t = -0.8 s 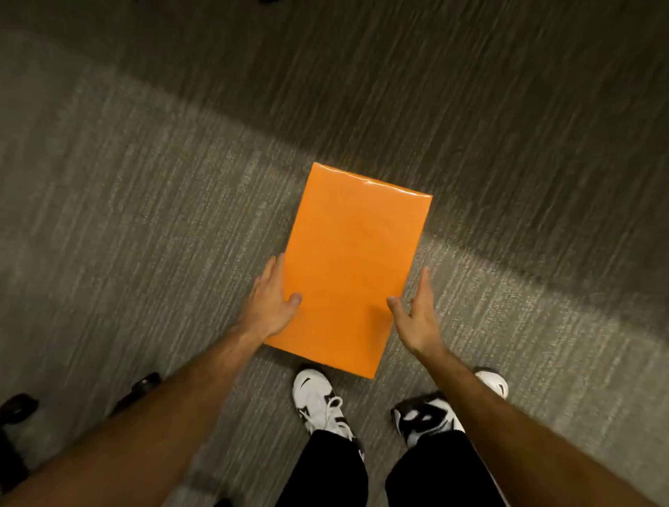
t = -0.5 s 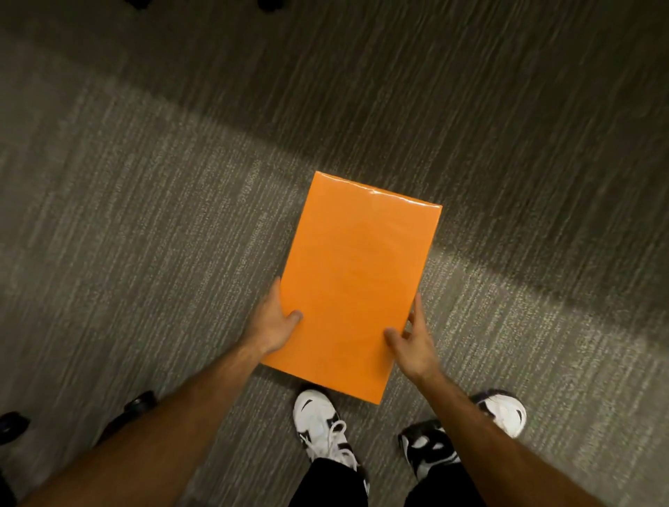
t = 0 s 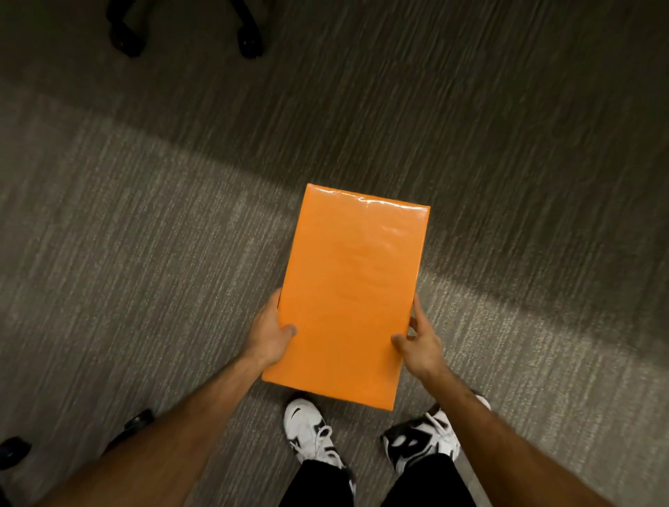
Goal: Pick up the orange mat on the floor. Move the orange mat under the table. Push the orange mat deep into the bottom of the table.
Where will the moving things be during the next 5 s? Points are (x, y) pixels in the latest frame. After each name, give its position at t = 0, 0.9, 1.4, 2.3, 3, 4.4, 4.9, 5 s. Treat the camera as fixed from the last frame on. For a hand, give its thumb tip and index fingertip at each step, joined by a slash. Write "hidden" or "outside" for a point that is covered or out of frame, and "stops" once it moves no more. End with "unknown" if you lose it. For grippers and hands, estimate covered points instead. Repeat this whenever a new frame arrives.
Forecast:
orange rectangular box (mat): (350, 294) outside outside (553, 26) (559, 18) outside stops
left hand: (294, 324)/(284, 288) (557, 57)/outside outside (515, 58)/(517, 21) (506, 106)/(528, 45) (543, 7)/outside (549, 4)/outside outside
right hand: (397, 332)/(419, 291) outside outside (560, 69)/(580, 43) (516, 110)/(549, 71) (559, 1)/outside outside outside

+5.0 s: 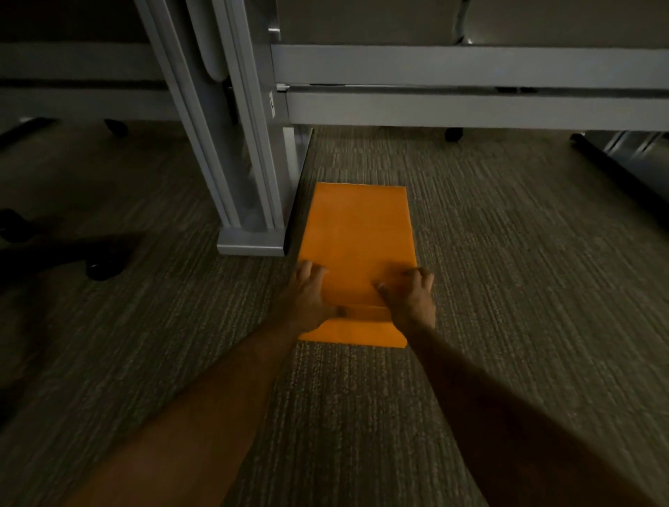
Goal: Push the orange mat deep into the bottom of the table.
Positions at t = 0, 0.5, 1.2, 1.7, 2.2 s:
orange rectangular box (mat): (359, 250) (359, 254) (326, 245) (325, 243) (326, 237)
left hand: (352, 307)/(327, 272) (319, 293)/(293, 274) (285, 282)/(262, 262) (293, 292)/(299, 270) (294, 284)/(297, 267)
right hand: (378, 283)/(409, 272) (396, 287)/(422, 277) (352, 284)/(380, 266) (360, 310)/(357, 284) (367, 296)/(354, 273)

